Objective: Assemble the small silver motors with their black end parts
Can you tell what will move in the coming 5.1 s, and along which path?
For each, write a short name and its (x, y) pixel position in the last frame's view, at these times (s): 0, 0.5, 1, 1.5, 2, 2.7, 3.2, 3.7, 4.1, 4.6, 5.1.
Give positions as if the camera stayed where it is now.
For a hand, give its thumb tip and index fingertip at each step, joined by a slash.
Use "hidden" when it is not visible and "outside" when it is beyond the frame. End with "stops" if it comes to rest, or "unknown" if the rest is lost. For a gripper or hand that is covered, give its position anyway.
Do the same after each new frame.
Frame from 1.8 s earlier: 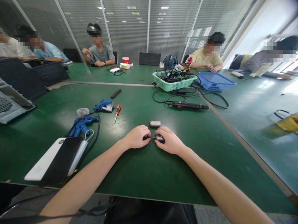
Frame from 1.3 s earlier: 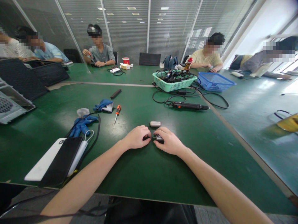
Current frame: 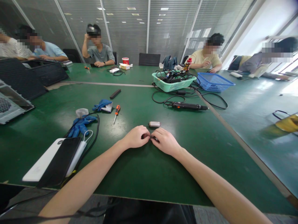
small silver motor: (155, 138) (178, 134) (215, 133) (217, 133) (215, 133) (223, 138) stops
left hand: (149, 138)/(148, 139) (142, 132)/(142, 134) (142, 132)/(143, 134) (142, 132)/(143, 134) (142, 132)/(143, 134) (144, 125)/(144, 126) (148, 127)/(150, 125) (149, 129)/(151, 127) (150, 129)/(151, 128) stops
right hand: (153, 139)/(152, 140) (176, 134)/(175, 134) (210, 133)/(212, 133) (211, 133)/(214, 134) (209, 133)/(212, 131) (153, 126)/(152, 120) (155, 128)/(153, 124) (156, 131)/(155, 126) (154, 131)/(153, 126) (155, 131)/(153, 127) (154, 132)/(152, 129)

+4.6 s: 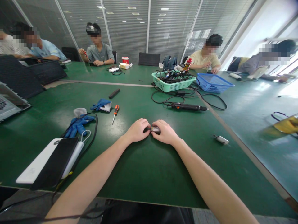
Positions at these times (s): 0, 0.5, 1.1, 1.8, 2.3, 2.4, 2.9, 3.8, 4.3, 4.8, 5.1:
right hand: (154, 132)/(152, 128) (153, 132)/(151, 129) (153, 132)/(151, 129) (153, 132)/(152, 129) (162, 127)/(160, 122) (169, 124)/(165, 122) (166, 131)/(164, 132) (157, 133)/(157, 128) stops

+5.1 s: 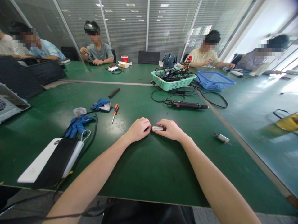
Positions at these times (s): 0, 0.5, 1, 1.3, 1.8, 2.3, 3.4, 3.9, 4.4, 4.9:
small silver motor: (158, 129) (159, 129) (159, 128) (159, 128) (158, 128) (154, 129) (208, 127) (212, 130) (192, 129) (154, 130)
left hand: (150, 129)/(150, 130) (146, 130)/(148, 128) (148, 130)/(148, 130) (148, 130)/(149, 130) (149, 130)/(150, 130) (145, 129)/(149, 127) (140, 123)/(142, 124) (140, 123)/(143, 124) (140, 123)/(142, 124) (144, 128)/(147, 126)
right hand: (157, 132)/(156, 128) (158, 132)/(157, 128) (158, 132)/(157, 127) (158, 132)/(157, 127) (157, 132)/(156, 128) (151, 131)/(149, 127) (203, 128)/(203, 126) (207, 130)/(208, 128) (188, 130)/(188, 127) (152, 133)/(152, 127)

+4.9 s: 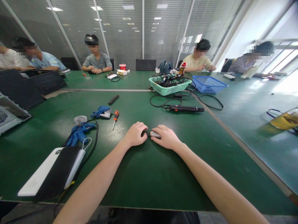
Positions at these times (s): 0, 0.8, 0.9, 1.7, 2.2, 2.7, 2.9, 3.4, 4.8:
small silver motor: hidden (169, 137) (168, 137) (160, 142) (159, 143) (155, 144) (156, 145) (159, 147) (161, 146)
left hand: (145, 134)/(148, 132) (152, 135)/(151, 131) (151, 134)/(151, 130) (151, 133)/(150, 127) (146, 135)/(147, 136) (149, 138)/(149, 140) (144, 135)/(145, 136) (143, 134)/(144, 134) (149, 135)/(146, 133)
right hand: (153, 138)/(153, 132) (169, 140)/(168, 138) (168, 140)/(167, 138) (159, 145)/(158, 142) (157, 146)/(155, 141) (153, 144)/(152, 145) (155, 145)/(152, 143) (161, 149)/(158, 145) (160, 151)/(158, 145)

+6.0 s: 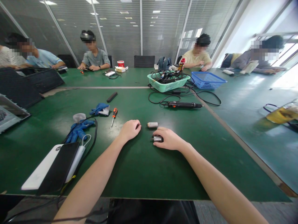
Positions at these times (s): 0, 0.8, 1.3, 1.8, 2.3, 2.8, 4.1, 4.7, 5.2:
small silver motor: (158, 139) (154, 139) (156, 136) (157, 137) (155, 137) (155, 138) (161, 134) (206, 130) (213, 131)
left hand: (140, 126)/(139, 127) (140, 127)/(140, 128) (151, 138)/(151, 137) (151, 138)/(151, 137) (149, 139)/(150, 138) (146, 138)/(149, 137) (144, 134)/(149, 135) stops
right hand: (156, 144)/(153, 137) (154, 140)/(152, 138) (156, 138)/(155, 137) (157, 139)/(155, 136) (156, 140)/(153, 137) (155, 138)/(154, 138) (161, 135)/(159, 135) (202, 130)/(202, 129) (209, 131)/(211, 132)

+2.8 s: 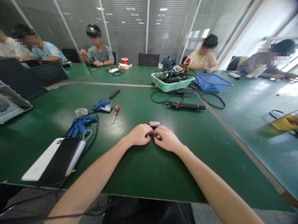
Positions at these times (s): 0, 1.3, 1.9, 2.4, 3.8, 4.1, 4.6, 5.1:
small silver motor: (158, 137) (165, 134) (210, 133) (217, 134) (215, 135) (221, 140) stops
left hand: (148, 136)/(151, 136) (146, 133)/(151, 134) (145, 132)/(150, 134) (146, 132)/(150, 133) (145, 131)/(148, 132) (145, 128)/(145, 130) (145, 127)/(145, 129) (147, 129)/(147, 131)
right hand: (157, 138)/(156, 137) (163, 135)/(162, 135) (205, 132)/(205, 131) (212, 134)/(214, 135) (208, 135)/(207, 132) (182, 131)/(179, 128) (155, 126)/(153, 121) (156, 130)/(155, 124)

